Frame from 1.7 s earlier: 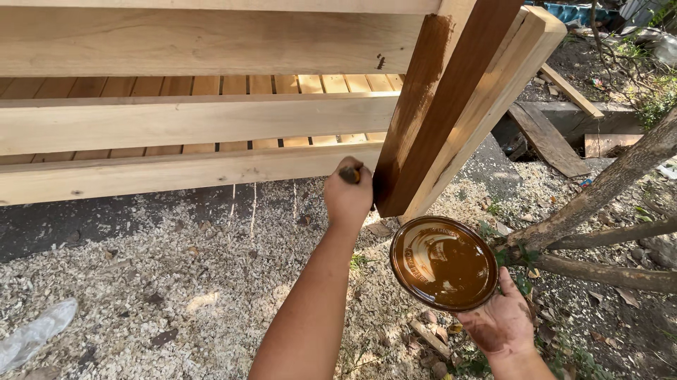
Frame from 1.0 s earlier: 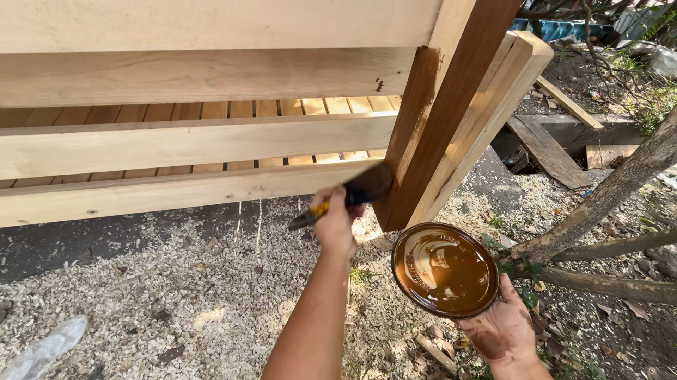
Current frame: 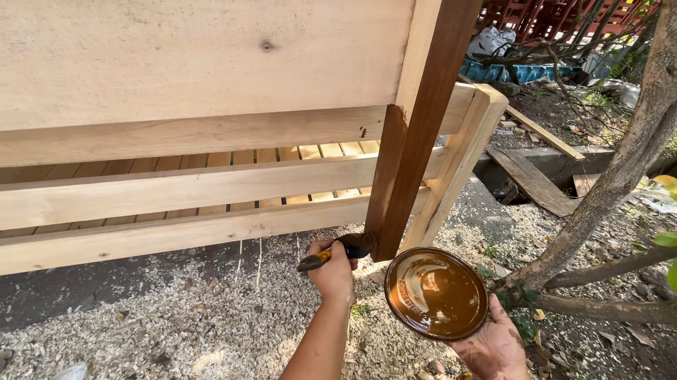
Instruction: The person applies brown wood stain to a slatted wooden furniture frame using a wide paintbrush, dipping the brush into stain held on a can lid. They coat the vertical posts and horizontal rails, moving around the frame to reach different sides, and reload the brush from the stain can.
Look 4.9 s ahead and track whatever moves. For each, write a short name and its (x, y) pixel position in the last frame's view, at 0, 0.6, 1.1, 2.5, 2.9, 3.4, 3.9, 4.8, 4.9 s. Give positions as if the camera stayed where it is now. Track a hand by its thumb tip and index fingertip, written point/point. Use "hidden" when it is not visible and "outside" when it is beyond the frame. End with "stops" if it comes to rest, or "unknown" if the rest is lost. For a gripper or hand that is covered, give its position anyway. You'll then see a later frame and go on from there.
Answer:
wide paintbrush with yellow and black handle: (338, 250) (348, 216) (339, 172) (339, 257) (386, 272) (403, 332) (403, 320) (349, 133) (354, 116)
round stain-covered can lid: (436, 293) (438, 290) (439, 290) (437, 292) (412, 296) (401, 293) (397, 296) (438, 261) (448, 260)
left hand: (337, 224)/(336, 224) (342, 196)/(344, 196) (335, 140)/(335, 146) (332, 235)/(332, 237) (394, 279)/(389, 259) (393, 345)/(411, 327) (402, 338)/(395, 331) (359, 126)/(346, 119) (371, 106)/(358, 104)
right hand: (490, 298)/(469, 281) (494, 296)/(465, 283) (494, 291)/(465, 280) (494, 298)/(463, 284) (464, 296)/(433, 286) (455, 295)/(408, 288) (447, 301)/(409, 290) (516, 231)/(473, 231) (532, 228)/(486, 231)

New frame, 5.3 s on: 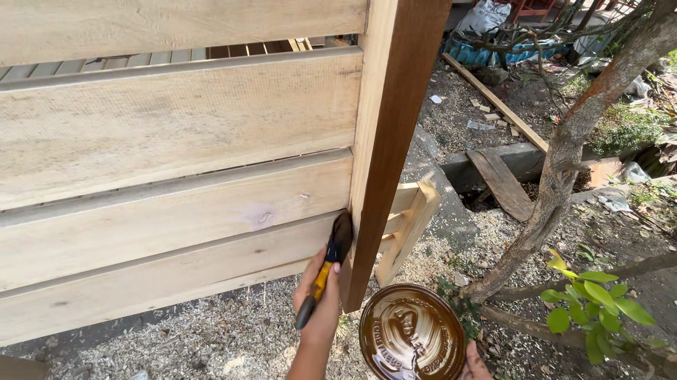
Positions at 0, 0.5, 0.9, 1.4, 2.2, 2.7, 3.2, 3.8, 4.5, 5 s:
wide paintbrush with yellow and black handle: (329, 263) (327, 246) (332, 256) (332, 262) (326, 256) (320, 256) (321, 291) (320, 257) (322, 285) (325, 277)
round stain-covered can lid: (413, 335) (421, 335) (411, 327) (408, 328) (415, 329) (431, 332) (428, 331) (424, 323) stops
left hand: (337, 263)/(325, 244) (339, 232)/(330, 224) (338, 247)/(330, 240) (339, 252)/(331, 247) (332, 257)/(327, 241) (307, 253)/(318, 242) (314, 278)/(319, 272) (313, 246)/(321, 239) (319, 268)/(323, 270) (321, 259)/(323, 259)
right hand: (479, 322)/(452, 315) (476, 327)/(432, 310) (466, 325)/(428, 310) (461, 323)/(426, 308) (467, 327)/(438, 312) (490, 335)/(463, 327) (479, 322)/(454, 314) (475, 317)/(450, 311) (479, 320)/(440, 308) (476, 319)/(446, 310)

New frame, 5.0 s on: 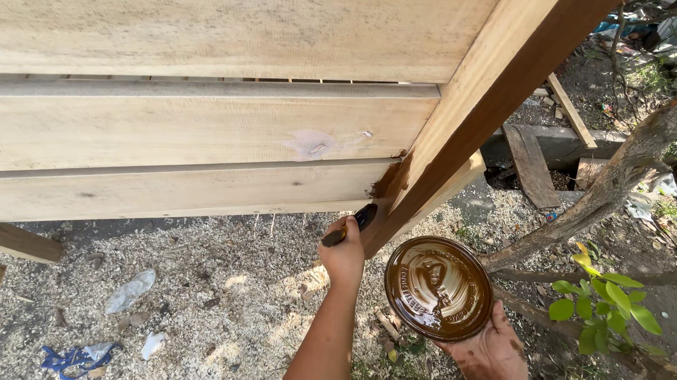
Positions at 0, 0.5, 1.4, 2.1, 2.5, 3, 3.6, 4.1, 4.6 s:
wide paintbrush with yellow and black handle: (353, 224) (370, 214) (375, 123) (381, 156) (365, 243) (323, 221) (308, 201) outside outside
round stain-covered can lid: (438, 288) (438, 286) (446, 266) (434, 293) (390, 265) (381, 246) (399, 247) (428, 240) (464, 237)
left hand: (354, 204)/(353, 205) (370, 201)/(366, 197) (361, 107)/(371, 90) (405, 129)/(406, 138) (375, 256)/(401, 225) (333, 228)/(335, 216) (310, 183)/(313, 200) outside outside
right hand: (497, 295)/(464, 279) (494, 288)/(449, 271) (509, 274)/(463, 255) (503, 339)/(464, 300) (462, 315)/(414, 266) (441, 305)/(412, 255) (461, 303)/(425, 250) (498, 304)/(462, 255) (547, 306)/(498, 254)

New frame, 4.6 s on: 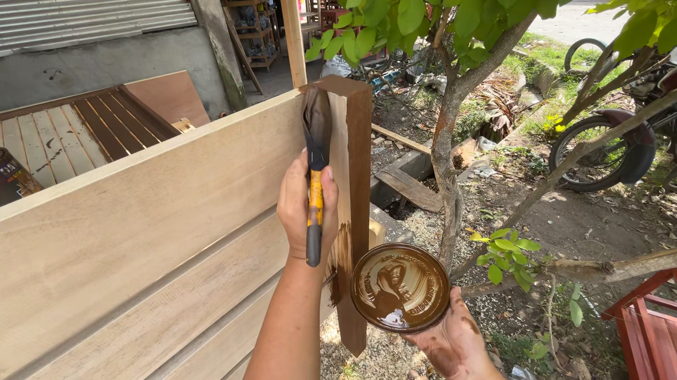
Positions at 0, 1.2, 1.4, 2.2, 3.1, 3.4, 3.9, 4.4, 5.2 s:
wide paintbrush with yellow and black handle: (316, 169) (328, 260) (315, 224) (304, 235) (291, 145) (322, 213) (320, 189) (313, 164) (302, 142)
round stain-covered can lid: (400, 287) (429, 304) (427, 297) (412, 283) (415, 276) (436, 278) (458, 276) (428, 277) (409, 278)
left hand: (326, 171)/(309, 153) (330, 245)/(334, 254) (320, 205)/(327, 222) (294, 224)/(304, 224) (274, 139)/(284, 135) (298, 200)/(318, 198) (299, 184)/(319, 183) (291, 168)/(311, 166) (315, 135)/(290, 114)
right hand: (461, 292)/(422, 281) (488, 315)/(454, 300) (486, 306)/(449, 289) (474, 297)/(430, 275) (476, 274)/(438, 264) (496, 283)/(457, 268) (525, 288)/(486, 272) (489, 286)/(447, 268) (468, 289)/(428, 264)

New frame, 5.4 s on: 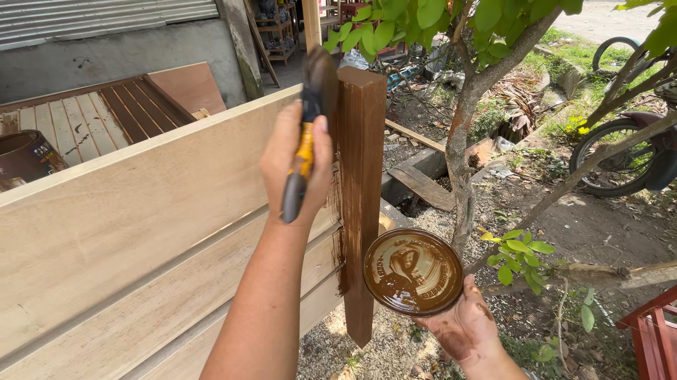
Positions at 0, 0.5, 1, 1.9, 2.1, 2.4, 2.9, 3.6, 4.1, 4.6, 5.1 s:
wide paintbrush with yellow and black handle: (310, 127) (325, 120) (344, 212) (336, 256) (333, 211) (344, 221) (347, 262) (377, 309) (334, 309) (319, 261) (358, 293)
round stain-covered can lid: (414, 271) (413, 268) (411, 267) (414, 274) (416, 276) (417, 280) (404, 295) (394, 314) (394, 306) (411, 305) (437, 311)
left hand: (319, 118)/(306, 102) (336, 114)/(317, 97) (354, 208)/(342, 203) (344, 252)/(333, 241) (342, 210)/(328, 196) (352, 221)/(335, 205) (360, 269)/(358, 249) (385, 310)/(371, 320) (328, 296)/(334, 307) (326, 261)/(318, 241) (366, 284)/(351, 269)
right hand: (469, 272)/(429, 261) (471, 272)/(431, 260) (471, 276)/(428, 261) (474, 282)/(430, 266) (471, 289)/(439, 258) (475, 289)/(442, 271) (462, 299)/(418, 286) (446, 322)/(405, 306) (447, 312)/(408, 296) (460, 304)/(419, 285) (494, 320)/(464, 303)

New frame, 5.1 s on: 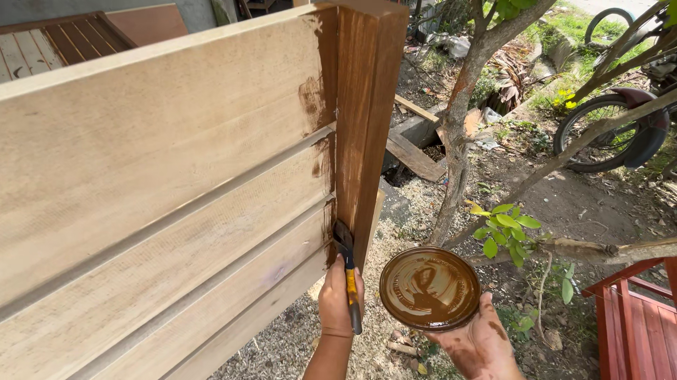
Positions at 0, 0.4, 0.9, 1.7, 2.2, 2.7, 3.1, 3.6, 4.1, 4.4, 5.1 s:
wide paintbrush with yellow and black handle: (348, 269) (330, 239) (336, 245) (300, 175) (321, 272) (331, 291) (334, 273) (331, 265) (332, 234) (327, 184) (326, 199)
round stain-covered can lid: (429, 288) (423, 281) (419, 276) (412, 267) (417, 275) (413, 288) (408, 296) (405, 298) (402, 298) (402, 278) (389, 266)
left hand: (357, 260)/(341, 243) (338, 228)/(334, 229) (341, 235)/(335, 229) (288, 172)/(289, 163) (331, 265)/(320, 245) (341, 282)/(326, 263) (342, 267)/(329, 248) (340, 260)/(330, 243) (339, 232)/(334, 233) (334, 178)/(322, 165) (336, 197)/(329, 190)
right hand: (490, 299)/(458, 281) (476, 279)/(436, 263) (479, 286)/(440, 267) (467, 278)/(434, 258) (475, 282)/(438, 266) (471, 294)/(438, 283) (467, 303)/(431, 291) (463, 308)/(431, 296) (460, 303)/(428, 295) (464, 287)/(422, 270) (448, 271)/(403, 257)

